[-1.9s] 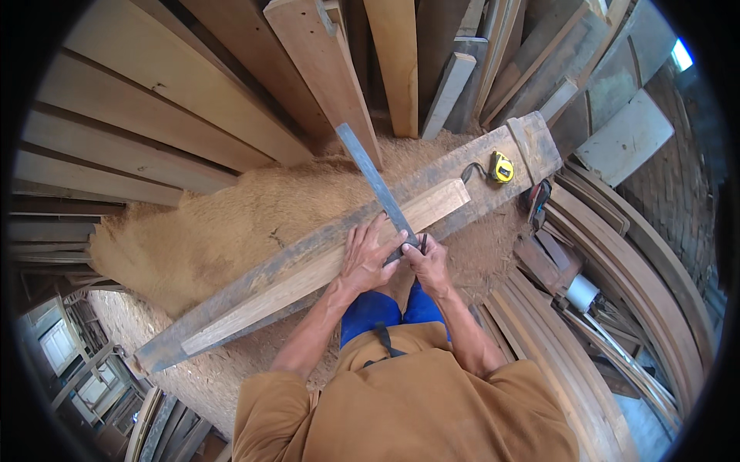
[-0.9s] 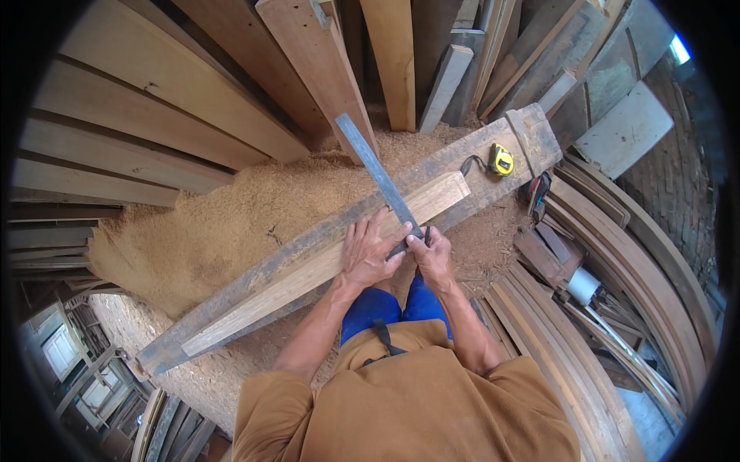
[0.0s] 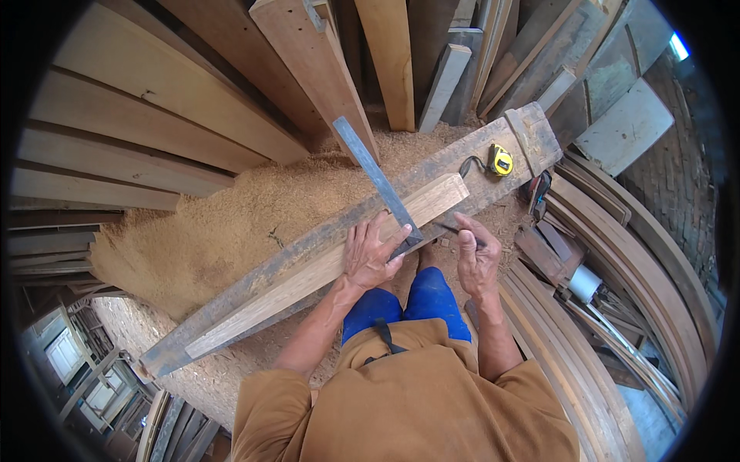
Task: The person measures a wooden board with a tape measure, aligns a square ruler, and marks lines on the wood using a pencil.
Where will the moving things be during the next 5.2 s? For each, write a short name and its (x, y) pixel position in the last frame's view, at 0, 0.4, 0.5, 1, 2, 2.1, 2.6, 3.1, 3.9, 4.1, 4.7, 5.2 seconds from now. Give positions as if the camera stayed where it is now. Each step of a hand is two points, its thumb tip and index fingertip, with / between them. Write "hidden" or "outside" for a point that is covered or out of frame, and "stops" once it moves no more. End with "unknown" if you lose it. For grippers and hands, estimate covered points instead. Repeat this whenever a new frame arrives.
metal try square with black handle: (383, 186) (384, 184) (383, 184) (384, 187) (375, 191) (375, 190) (375, 189) (373, 189) (378, 189) (377, 190) (379, 195) (475, 171)
dark pencil: (456, 232) (436, 224) (429, 223) (436, 220) (422, 233) (422, 233) (423, 233) (439, 234) (425, 229) (435, 240) (442, 241) (466, 216)
left hand: (396, 259)/(410, 229) (396, 259)/(410, 229) (396, 259)/(410, 228) (396, 259)/(410, 229) (390, 262)/(404, 232) (391, 262)/(405, 232) (392, 261)/(405, 231) (393, 261)/(405, 231) (393, 261)/(407, 230) (392, 261)/(406, 230) (391, 261)/(404, 230) (395, 246)/(375, 206)
right hand: (459, 229)/(456, 218) (434, 228)/(434, 216) (428, 226)/(427, 214) (433, 224)/(428, 213) (412, 234)/(413, 243) (413, 233)/(414, 242) (414, 232)/(414, 240) (437, 227)/(443, 228) (425, 231)/(421, 222) (436, 239)/(431, 231) (435, 244)/(434, 238) (480, 210)/(474, 217)

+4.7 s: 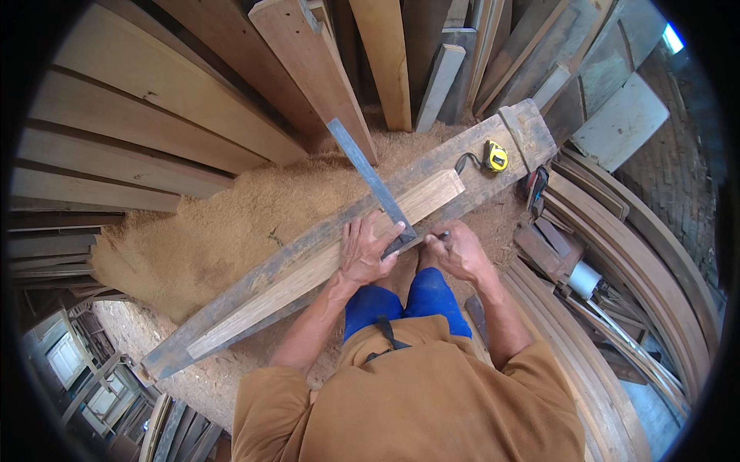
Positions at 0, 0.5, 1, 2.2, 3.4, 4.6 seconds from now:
metal try square with black handle: (376, 186) (468, 163) (480, 154) stops
dark pencil: (441, 236) (464, 211) (481, 193) hidden hidden hidden
yellow tape measure: (495, 157) (495, 157) (495, 157) (565, 136) (462, 240) (499, 156)
left hand: (390, 257)/(402, 226) (394, 242)/(373, 203) (386, 243)/(370, 207) (389, 228)/(370, 203) (448, 248)/(444, 231) (369, 222)/(367, 221)
right hand: (433, 239)/(432, 233) (478, 206)/(472, 213) (479, 194)/(482, 196) (547, 144)/(572, 125) (458, 249)/(453, 223) (488, 159)/(495, 144)

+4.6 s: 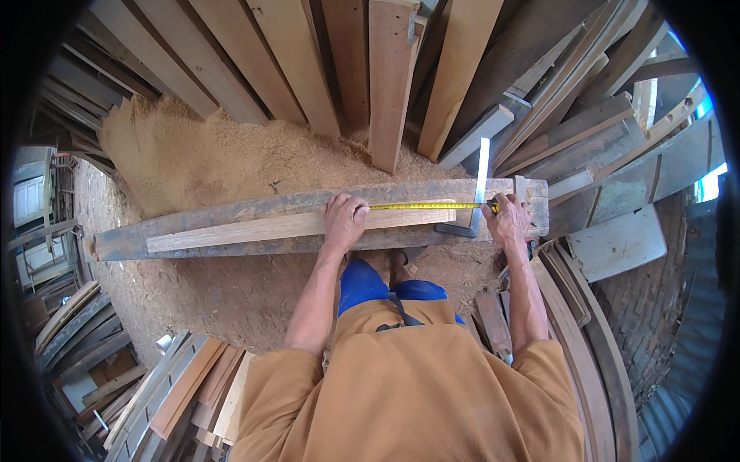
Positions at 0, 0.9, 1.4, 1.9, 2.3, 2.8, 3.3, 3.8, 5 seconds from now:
left hand: (365, 210)/(364, 208) (370, 212)/(368, 211) (370, 212)/(369, 211) (369, 212)/(369, 211) (368, 212)/(367, 212) (368, 213)/(367, 212) (367, 214)/(367, 213) (367, 214)/(367, 213) (375, 215)/(356, 182)

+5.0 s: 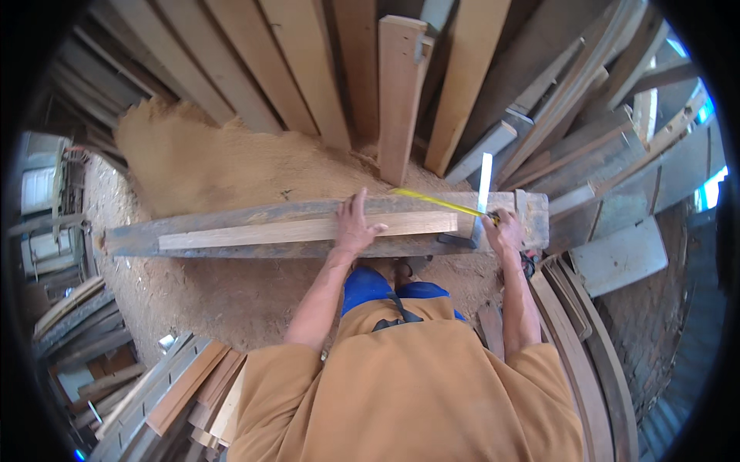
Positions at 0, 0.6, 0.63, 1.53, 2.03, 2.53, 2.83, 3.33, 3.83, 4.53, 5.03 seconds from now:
yellow tape measure: (495, 218) (512, 223) (508, 221) (402, 239) (347, 237) (396, 227) (377, 205) (334, 206) stops
left hand: (385, 225)/(368, 192) (383, 257)/(372, 224) (381, 258)/(371, 225) (391, 238)/(390, 243) (336, 235)/(339, 236) (197, 244)/(199, 242) (228, 233)/(226, 236) (253, 236)/(232, 224) stops
right hand: (486, 219)/(496, 215) (503, 221)/(513, 226) (501, 219)/(511, 223) (389, 246)/(401, 243) (344, 245)/(352, 235) (411, 220)/(425, 214) (368, 215)/(384, 202) (338, 208)/(352, 194) stops

